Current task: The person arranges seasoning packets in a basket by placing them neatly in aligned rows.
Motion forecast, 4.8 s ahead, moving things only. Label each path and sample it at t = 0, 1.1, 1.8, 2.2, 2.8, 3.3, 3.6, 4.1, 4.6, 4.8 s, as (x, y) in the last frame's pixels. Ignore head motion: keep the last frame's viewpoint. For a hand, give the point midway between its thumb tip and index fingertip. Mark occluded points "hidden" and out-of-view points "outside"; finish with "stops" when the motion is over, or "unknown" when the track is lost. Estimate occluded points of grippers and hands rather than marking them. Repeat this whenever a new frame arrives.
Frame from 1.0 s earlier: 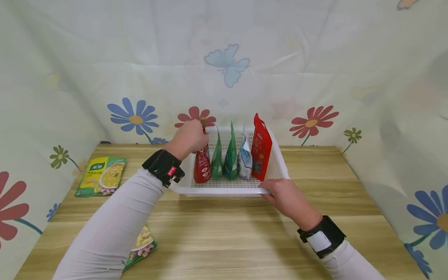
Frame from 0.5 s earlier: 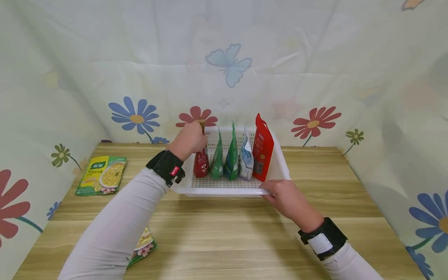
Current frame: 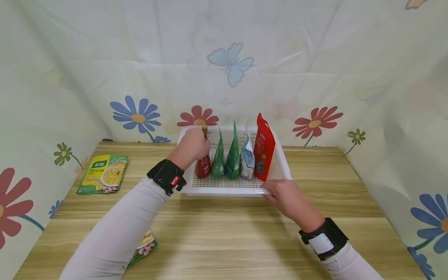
left hand: (211, 143) (209, 154) (174, 147) (151, 146) (124, 151) (118, 155) (113, 156) (115, 163) stops

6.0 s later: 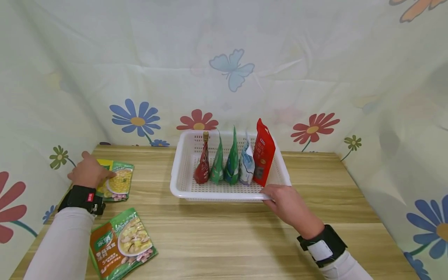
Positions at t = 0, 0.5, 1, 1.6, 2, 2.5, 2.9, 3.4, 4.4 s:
yellow and green corn soup packet: (113, 181) (115, 177) (127, 175) (136, 170) (162, 180) (194, 189) (212, 193) (226, 197) (232, 199)
left hand: (109, 166) (113, 168) (130, 162) (137, 154) (164, 158) (196, 169) (215, 171) (230, 180) (234, 181)
right hand: (262, 197) (262, 197) (262, 197) (262, 197) (262, 197) (261, 197) (262, 197) (253, 199) (234, 196)

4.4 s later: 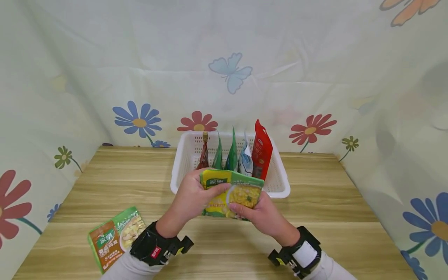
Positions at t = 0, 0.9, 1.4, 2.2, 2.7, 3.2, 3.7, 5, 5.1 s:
yellow and green corn soup packet: (230, 194) (237, 169) (236, 168) (229, 172) (213, 169) (207, 172) (202, 172) (190, 152) (192, 152)
left hand: (233, 180) (245, 174) (252, 170) (239, 172) (219, 167) (214, 169) (209, 170) (197, 141) (199, 141)
right hand: (233, 194) (239, 182) (234, 193) (228, 187) (237, 195) (256, 193) (262, 196) stops

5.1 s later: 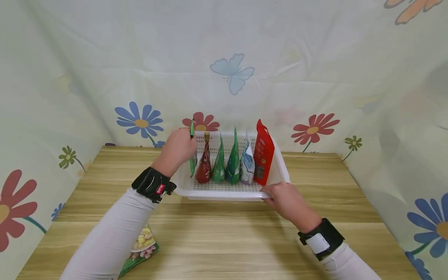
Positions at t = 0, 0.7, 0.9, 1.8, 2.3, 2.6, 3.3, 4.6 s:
yellow and green corn soup packet: (193, 152) (192, 155) (194, 157) (195, 161) (193, 170) (193, 170) (194, 172) (197, 162)
left hand: (200, 141) (201, 141) (201, 144) (205, 145) (204, 151) (204, 150) (205, 163) (183, 156)

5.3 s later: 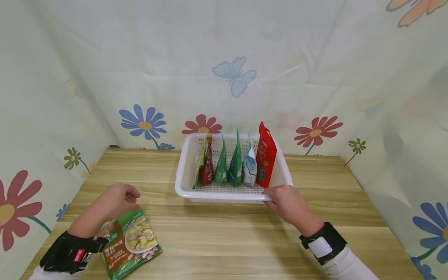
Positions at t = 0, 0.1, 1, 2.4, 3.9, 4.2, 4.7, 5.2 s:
green and brown mushroom soup packet: (129, 243) (129, 243) (128, 242) (140, 237) (214, 232) (221, 212) (230, 178) (228, 178)
left hand: (147, 200) (141, 206) (129, 227) (146, 231) (214, 227) (215, 196) (229, 173) (239, 169)
right hand: (264, 198) (264, 198) (264, 198) (264, 199) (221, 240) (227, 215) (233, 195) (220, 203)

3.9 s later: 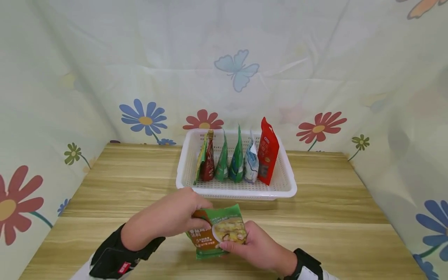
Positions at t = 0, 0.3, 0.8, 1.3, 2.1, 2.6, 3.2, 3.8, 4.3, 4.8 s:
green and brown mushroom soup packet: (216, 230) (224, 209) (234, 173) (231, 175) (207, 169) (199, 171) (188, 169) (187, 155) (189, 153) (193, 154)
left hand: (215, 224) (217, 192) (230, 170) (240, 165) (216, 169) (205, 170) (192, 162) (189, 142) (192, 139) (195, 140)
right hand: (222, 236) (228, 212) (234, 191) (221, 200) (236, 197) (261, 195) (265, 196) stops

